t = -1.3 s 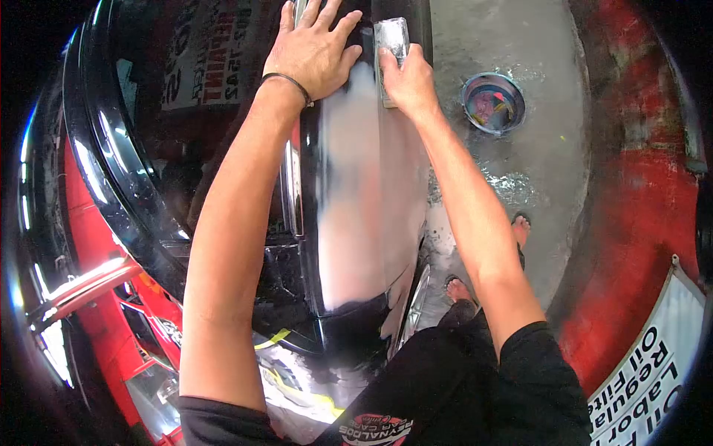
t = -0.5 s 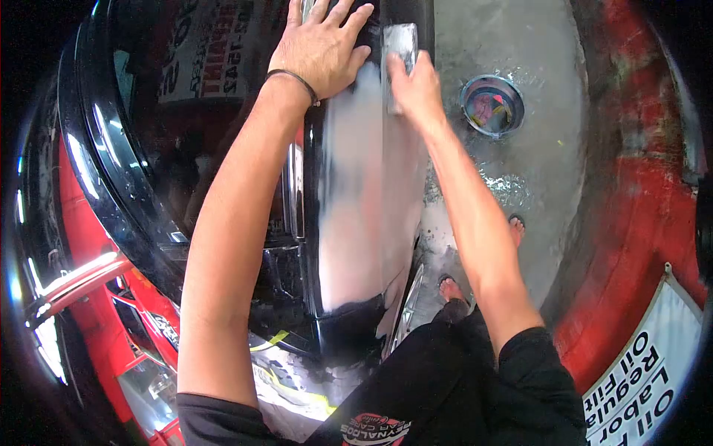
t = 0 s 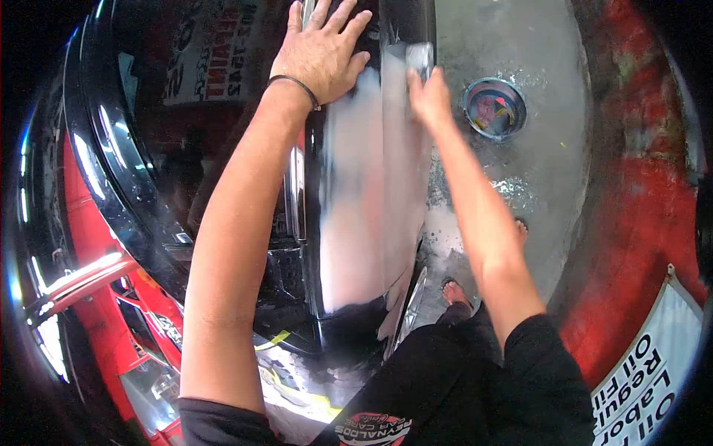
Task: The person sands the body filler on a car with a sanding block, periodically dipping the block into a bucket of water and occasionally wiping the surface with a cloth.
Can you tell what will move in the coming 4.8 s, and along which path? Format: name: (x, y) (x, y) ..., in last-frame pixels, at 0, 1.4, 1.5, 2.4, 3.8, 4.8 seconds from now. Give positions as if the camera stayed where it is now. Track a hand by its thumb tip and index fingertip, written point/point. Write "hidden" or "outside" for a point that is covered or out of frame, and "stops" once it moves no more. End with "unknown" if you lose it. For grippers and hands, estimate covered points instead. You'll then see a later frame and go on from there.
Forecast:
sanding block wrapped in sandpaper: (420, 70) (406, 132) (403, 127) (422, 195) (420, 173) (418, 109)
right hand: (407, 72)/(425, 74) (396, 135)/(409, 133) (395, 139)/(409, 137) (415, 196)/(425, 195) (411, 178)/(424, 172) (406, 117)/(422, 112)

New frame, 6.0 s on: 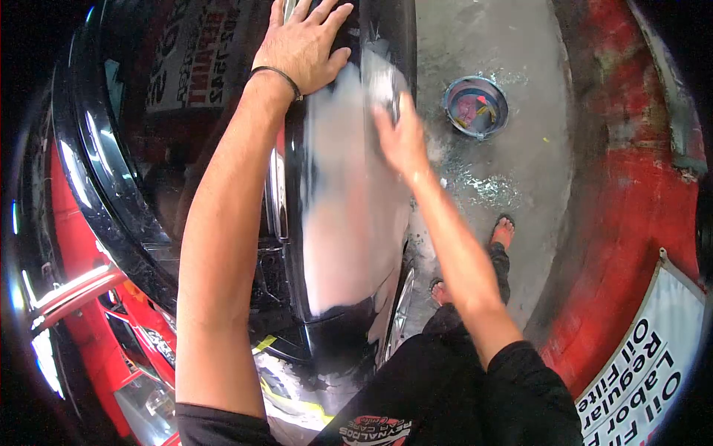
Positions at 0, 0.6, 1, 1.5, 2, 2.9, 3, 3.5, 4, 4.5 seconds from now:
sanding block wrapped in sandpaper: (385, 96) (389, 134) (403, 99) (410, 126) (414, 111) (524, 182) (534, 186) (529, 200) (532, 208) (534, 237)
blue-gray plastic water bucket: (475, 107) (475, 107) (475, 107) (475, 107) (475, 107) (475, 107) (475, 107) (475, 156) (477, 238) (477, 238)
right hand: (376, 108)/(388, 103) (379, 147)/(393, 137) (395, 104)/(407, 101) (400, 130)/(409, 126) (409, 101)/(409, 104) (537, 171)/(520, 174) (550, 176)/(531, 177) (547, 193)/(527, 194) (549, 204)/(531, 198) (545, 237)/(530, 228)

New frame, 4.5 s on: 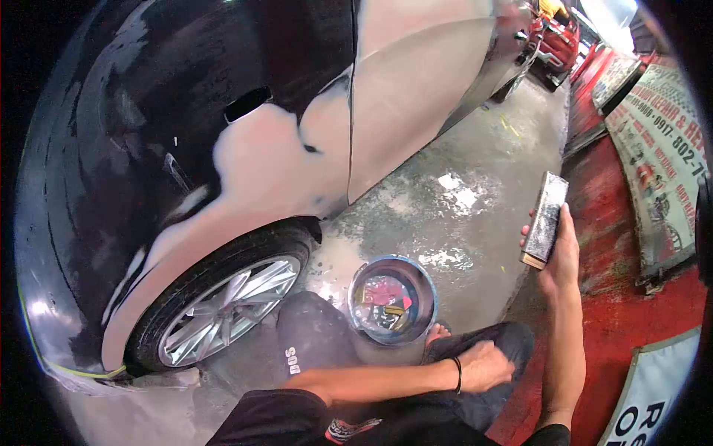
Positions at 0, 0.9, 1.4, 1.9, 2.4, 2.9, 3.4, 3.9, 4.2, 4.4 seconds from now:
sanding block wrapped in sandpaper: (545, 220) (473, 222) (466, 214) (442, 173) (446, 72) (435, 76) (453, 69) (476, 72) (463, 84) (471, 75)
left hand: (505, 382)/(494, 376) (376, 299)/(383, 303) (390, 279)/(398, 282) outside (375, 3)/outside (372, 3)/outside (382, 6)/outside (387, 5)/outside (385, 6)/outside (380, 5)/outside
right hand: (566, 207)/(542, 203) (489, 213)/(467, 211) (478, 203)/(460, 203) (452, 168)/(443, 159) (432, 87)/(451, 63) (432, 90)/(448, 66) (449, 81)/(463, 60) (466, 77)/(481, 63) (458, 87)/(474, 71) (462, 83)/(475, 69)

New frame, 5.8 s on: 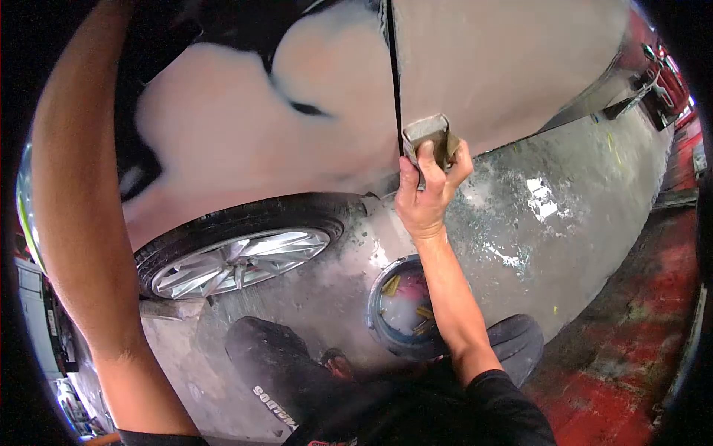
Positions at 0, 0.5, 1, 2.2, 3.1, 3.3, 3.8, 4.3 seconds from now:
sanding block wrapped in sandpaper: hidden (424, 120) hidden (437, 73) (446, 40) (439, 78) (436, 101) outside

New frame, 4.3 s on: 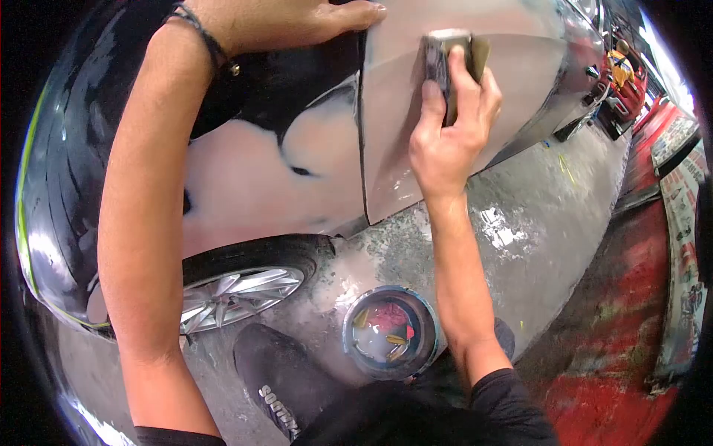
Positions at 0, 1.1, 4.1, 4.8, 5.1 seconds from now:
sanding block wrapped in sandpaper: (452, 74) (407, 103) hidden (424, 136) (547, 101)
right hand: (421, 104)/(443, 69) (400, 123)/(422, 87) unknown

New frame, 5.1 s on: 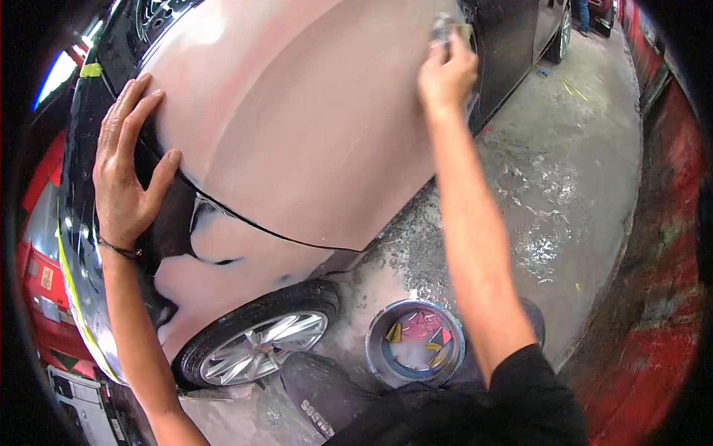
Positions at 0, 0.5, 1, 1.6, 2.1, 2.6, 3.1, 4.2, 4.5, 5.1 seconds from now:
sanding block wrapped in sandpaper: (446, 40) (449, 60) (468, 53) (455, 21) (397, 83) (386, 267) (391, 305) (396, 338) (409, 322) (400, 322)
blue-gray plastic water bucket: (416, 345) (416, 345) (416, 345) (416, 345) (416, 345) (416, 345) (416, 345) (428, 334) (449, 318) (440, 318)
left hand: (166, 147)/(158, 88) (170, 145)/(163, 85) (171, 144)/(166, 84) (165, 149)/(157, 89) (164, 173)/(142, 129) (316, 291)/(339, 258) (357, 304)/(375, 281) (395, 325)/(395, 321) (411, 310)/(409, 305) (389, 310)/(401, 313)
right hand: (430, 52)/(445, 33) (434, 77)/(451, 53) (450, 64)/(467, 52) (435, 37)/(448, 20) (387, 95)/(402, 68) (410, 262)/(378, 240) (411, 306)/(402, 291) (442, 300)/(438, 291) (474, 290)/(474, 282) (431, 313)/(433, 314)

